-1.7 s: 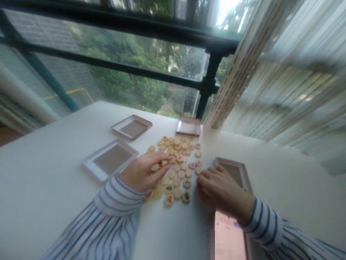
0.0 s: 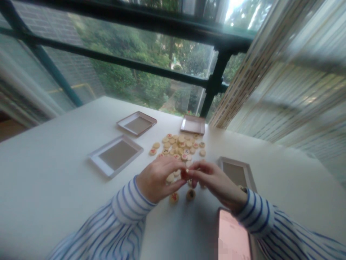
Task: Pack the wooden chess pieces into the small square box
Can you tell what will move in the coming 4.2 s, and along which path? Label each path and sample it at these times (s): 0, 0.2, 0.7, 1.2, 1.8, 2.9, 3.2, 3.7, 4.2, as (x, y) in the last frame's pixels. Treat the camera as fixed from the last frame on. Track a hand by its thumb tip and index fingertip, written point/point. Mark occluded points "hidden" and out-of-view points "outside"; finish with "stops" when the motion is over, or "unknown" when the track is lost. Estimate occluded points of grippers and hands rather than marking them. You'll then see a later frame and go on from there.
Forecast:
round wooden chess piece with red character: (184, 174) (182, 171) (153, 175) (148, 180) (147, 180) (165, 187) (164, 191) (165, 193) hidden
left hand: (184, 180)/(187, 172) (181, 176)/(184, 171) (152, 180)/(156, 173) (150, 182)/(153, 178) (149, 180)/(152, 171) (165, 191)/(170, 184) (166, 193)/(170, 187) (166, 194)/(171, 189) (167, 188)/(173, 177)
right hand: (187, 172)/(187, 175) (186, 171)/(185, 175) (184, 185)/(182, 184) (170, 198)/(171, 194) (166, 194)/(164, 192) (182, 174)/(181, 177) (195, 181)/(194, 180) (181, 187)/(184, 187) (182, 181)/(181, 179)

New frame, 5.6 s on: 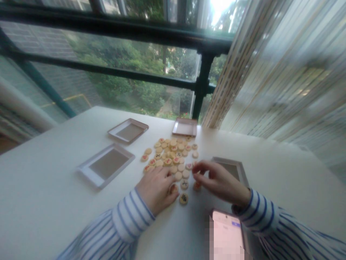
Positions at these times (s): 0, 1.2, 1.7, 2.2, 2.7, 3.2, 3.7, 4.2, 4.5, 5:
round wooden chess piece with red character: hidden (176, 171) (175, 161) (183, 168) hidden hidden hidden (192, 168) (190, 169) (186, 172)
left hand: (175, 187)/(175, 183) (178, 175)/(182, 170) (173, 163)/(172, 158) (182, 171)/(183, 163) (178, 164)/(176, 160) (177, 164)/(176, 162) (176, 166)/(177, 163) (182, 174)/(184, 166) (185, 179)/(188, 167) (186, 178)/(189, 168)
right hand: (196, 176)/(192, 174) (198, 175)/(193, 174) (194, 177)/(191, 169) (187, 177)/(183, 171) (193, 181)/(195, 183) (189, 185)/(191, 183) (196, 174)/(199, 173) (193, 170)/(193, 173) (191, 168)/(189, 172) (187, 170)/(186, 175)

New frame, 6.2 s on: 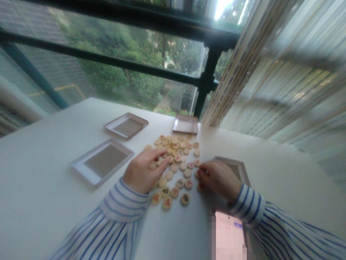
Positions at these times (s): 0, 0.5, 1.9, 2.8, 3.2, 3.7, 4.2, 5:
left hand: (169, 161)/(168, 153) (169, 161)/(169, 155) (182, 176)/(184, 164) (187, 175)/(189, 171) (191, 176)/(192, 174) (192, 177)/(196, 176) (162, 167)/(167, 161) (154, 186)/(158, 183)
right hand: (201, 172)/(202, 177) (190, 174)/(193, 176) (188, 165)/(184, 169) (204, 156)/(200, 157) (207, 159)/(202, 159) (208, 160)/(203, 160) (199, 170)/(194, 169) (179, 182)/(174, 180)

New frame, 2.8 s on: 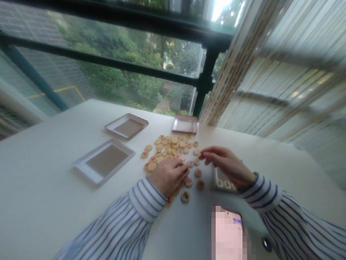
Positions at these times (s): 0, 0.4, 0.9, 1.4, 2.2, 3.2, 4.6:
left hand: (187, 173)/(189, 170) (191, 174)/(192, 173) (192, 175)/(195, 175) (162, 165)/(167, 160) (155, 185)/(158, 181) (145, 173)/(145, 166) (134, 163)/(136, 161)
right hand: (203, 154)/(199, 155) (206, 157)/(201, 157) (207, 158)/(202, 158) (198, 168)/(193, 167) (179, 180)/(174, 178) (175, 180)/(170, 178) (152, 188)/(156, 188)

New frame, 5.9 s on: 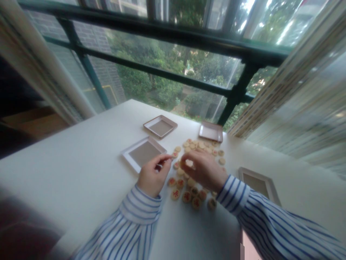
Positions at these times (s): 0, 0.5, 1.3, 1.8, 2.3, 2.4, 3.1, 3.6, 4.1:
round wooden chess piece with black character: (189, 163) (183, 159) (183, 165) (187, 167) (215, 172) (221, 173) (248, 178) (252, 181) (252, 183)
left hand: (172, 161)/(172, 159) (180, 169)/(179, 157) (181, 172)/(182, 161) (187, 174)/(188, 163) (215, 181)/(216, 168) (220, 182)/(221, 169) (249, 185)/(250, 173) (252, 187)/(254, 182) (249, 187)/(253, 182)
right hand: (183, 166)/(183, 164) (185, 161)/(184, 161) (191, 163)/(189, 168) (218, 174)/(213, 174) (249, 179)/(242, 178) (253, 181)/(246, 179) (270, 184)/(259, 180) (265, 183)/(257, 179) (259, 185)/(251, 184)

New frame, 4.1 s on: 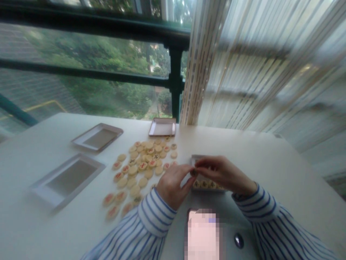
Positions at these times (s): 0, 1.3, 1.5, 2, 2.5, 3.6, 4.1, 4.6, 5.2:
left hand: (192, 177)/(195, 170) (190, 172)/(192, 169) (189, 172)/(190, 168) (187, 176)/(190, 172) (189, 180)/(192, 175) (193, 189)/(195, 174) stops
right hand: (197, 172)/(193, 172) (195, 178)/(191, 172) (196, 178)/(192, 172) (198, 176)/(196, 173) (196, 176)/(199, 176) stops

